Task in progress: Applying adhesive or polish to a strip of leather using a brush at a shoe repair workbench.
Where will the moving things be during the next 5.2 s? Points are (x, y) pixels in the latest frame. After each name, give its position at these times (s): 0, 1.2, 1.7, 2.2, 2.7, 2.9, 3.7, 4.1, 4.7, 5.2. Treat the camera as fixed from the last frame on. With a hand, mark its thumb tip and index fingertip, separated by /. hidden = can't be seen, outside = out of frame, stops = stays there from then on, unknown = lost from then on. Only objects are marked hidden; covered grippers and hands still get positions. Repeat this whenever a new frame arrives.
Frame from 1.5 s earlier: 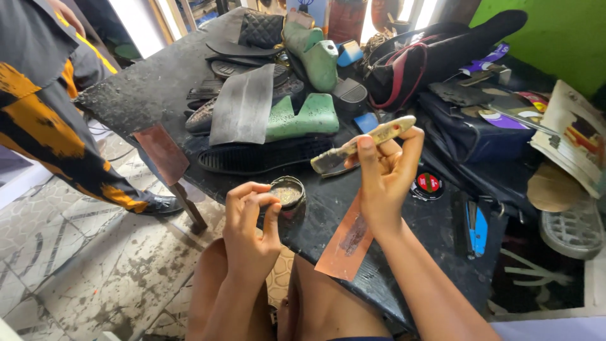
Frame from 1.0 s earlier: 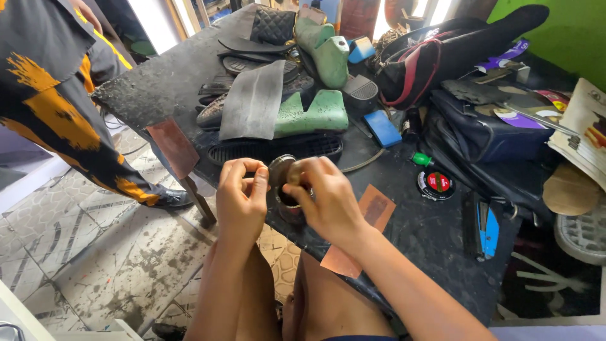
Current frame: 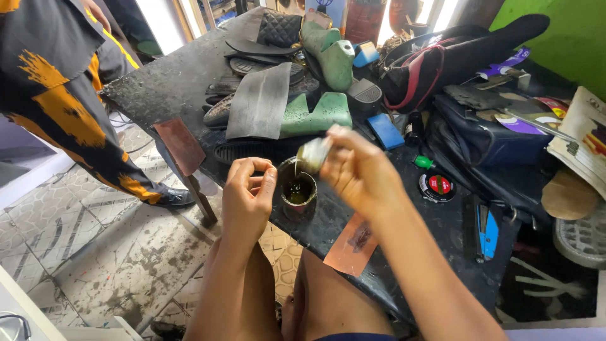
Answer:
wooden-handled glue brush: (320, 152) (364, 223) (381, 188) (373, 198) (372, 201) (366, 208) (366, 204) (377, 187) stops
round glue tin lid: (287, 170) (300, 194) stops
left hand: (272, 169)/(271, 168) (353, 285)/(352, 266) stops
right hand: (337, 131)/(332, 134) (360, 225)/(365, 220) (373, 190)/(380, 187) (367, 200)/(371, 197) (365, 204)/(370, 201) (362, 211)/(365, 206) (358, 207)/(364, 204) (369, 196)/(375, 192) (375, 185)/(380, 178) (372, 191)/(376, 184)

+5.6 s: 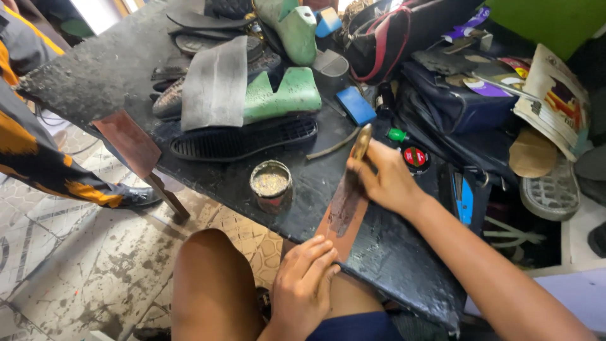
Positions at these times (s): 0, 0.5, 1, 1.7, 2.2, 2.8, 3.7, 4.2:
wooden-handled glue brush: (358, 155) (359, 144) (361, 144) (380, 72) (328, 127) (268, 169) (275, 161) hidden
round glue tin lid: (271, 180) (271, 180) (271, 180) (271, 180) (261, 163) (255, 155) (257, 157) (263, 175)
left hand: (333, 265)/(331, 253) (332, 265)/(330, 251) (331, 265)/(330, 250) (268, 196)/(258, 180) (252, 168)/(246, 166) (242, 152)/(242, 153) (242, 154)/(242, 155) (263, 189)/(256, 177)
right hand: (350, 162)/(356, 157) (351, 153)/(358, 148) (355, 149)/(361, 147) (388, 70)/(398, 61) (330, 117)/(346, 110) (255, 169)/(263, 162) (284, 128)/(285, 138) outside

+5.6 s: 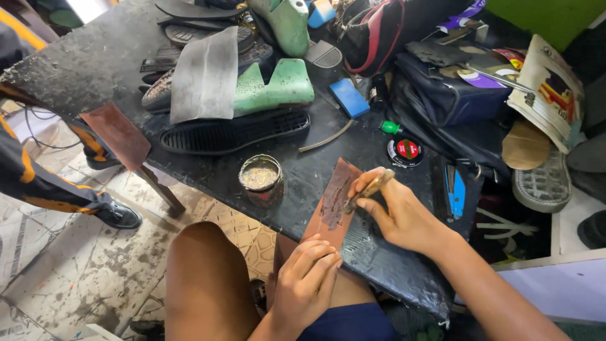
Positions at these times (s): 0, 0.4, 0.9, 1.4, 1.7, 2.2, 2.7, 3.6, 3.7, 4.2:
wooden-handled glue brush: (368, 190) (363, 201) (367, 198) (369, 191) (385, 164) (377, 164) (357, 193) (350, 171) (363, 150) (373, 141)
right hand: (357, 205)/(356, 195) (355, 216)/(352, 206) (358, 214)/(356, 205) (359, 211)/(358, 201) (370, 179)/(373, 164) (364, 177)/(374, 163) (347, 203)/(356, 190) (342, 179)/(350, 166) (350, 163)/(361, 151) (361, 151)/(370, 141)

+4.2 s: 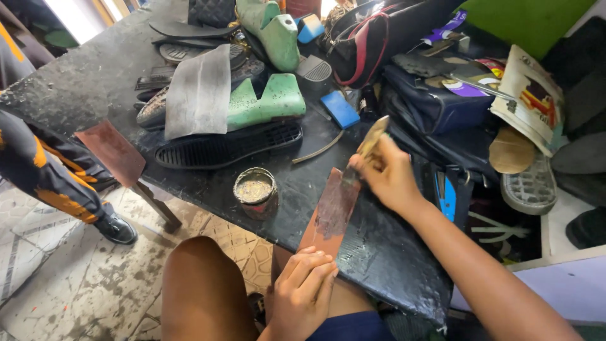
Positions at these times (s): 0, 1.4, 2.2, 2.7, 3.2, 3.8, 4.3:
wooden-handled glue brush: (365, 149) (353, 155) (351, 153) (346, 152) (339, 146) (349, 144) (354, 152)
right hand: (355, 159)/(363, 148) (343, 163)/(356, 153) (339, 160)/(352, 149) (337, 161)/(350, 152) (333, 155)/(343, 144) (339, 154)/(349, 144) (345, 163)/(355, 153)

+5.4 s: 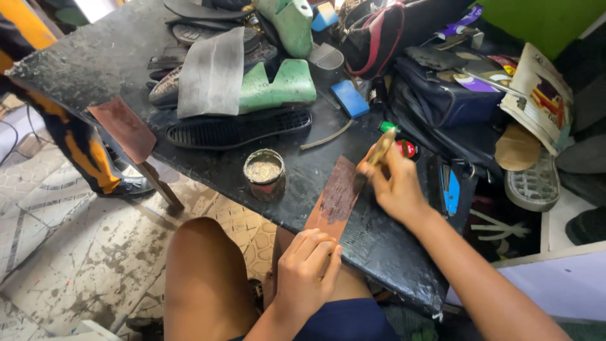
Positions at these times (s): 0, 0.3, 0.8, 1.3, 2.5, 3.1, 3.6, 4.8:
wooden-handled glue brush: (374, 157) (375, 155) (382, 151) (397, 145) (378, 173) (371, 182) (398, 159) (347, 180)
right hand: (363, 166)/(371, 154) (363, 164)/(370, 153) (368, 160)/(378, 150) (377, 160)/(385, 155) (363, 180)/(369, 173) (358, 189)/(363, 182) (380, 169)/(389, 160) (341, 180)/(348, 172)

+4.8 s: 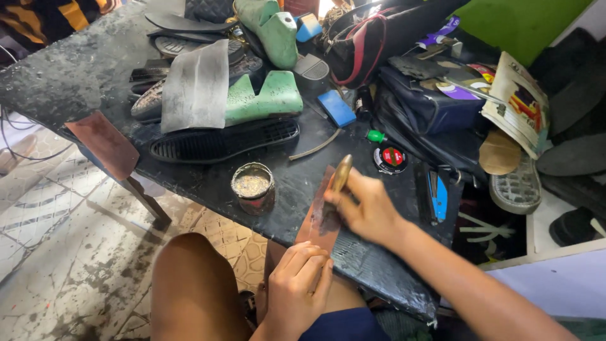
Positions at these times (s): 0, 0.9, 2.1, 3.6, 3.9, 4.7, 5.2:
wooden-handled glue brush: (336, 188) (341, 157) (332, 113) (260, 144) (275, 131) (328, 144) (363, 152)
round glue tin lid: (252, 182) (252, 182) (252, 182) (233, 156) (234, 155) (248, 168) (244, 174)
left hand: (329, 261)/(327, 259) (330, 261)/(327, 260) (248, 205)/(236, 185) (219, 155)/(220, 156) (219, 157)/(219, 158) (240, 184)/(235, 176) (279, 250)/(277, 251)
right hand: (330, 188)/(337, 180) (330, 165)/(338, 161) (335, 102)/(346, 101) (255, 138)/(267, 133) (264, 114)/(279, 119) unknown

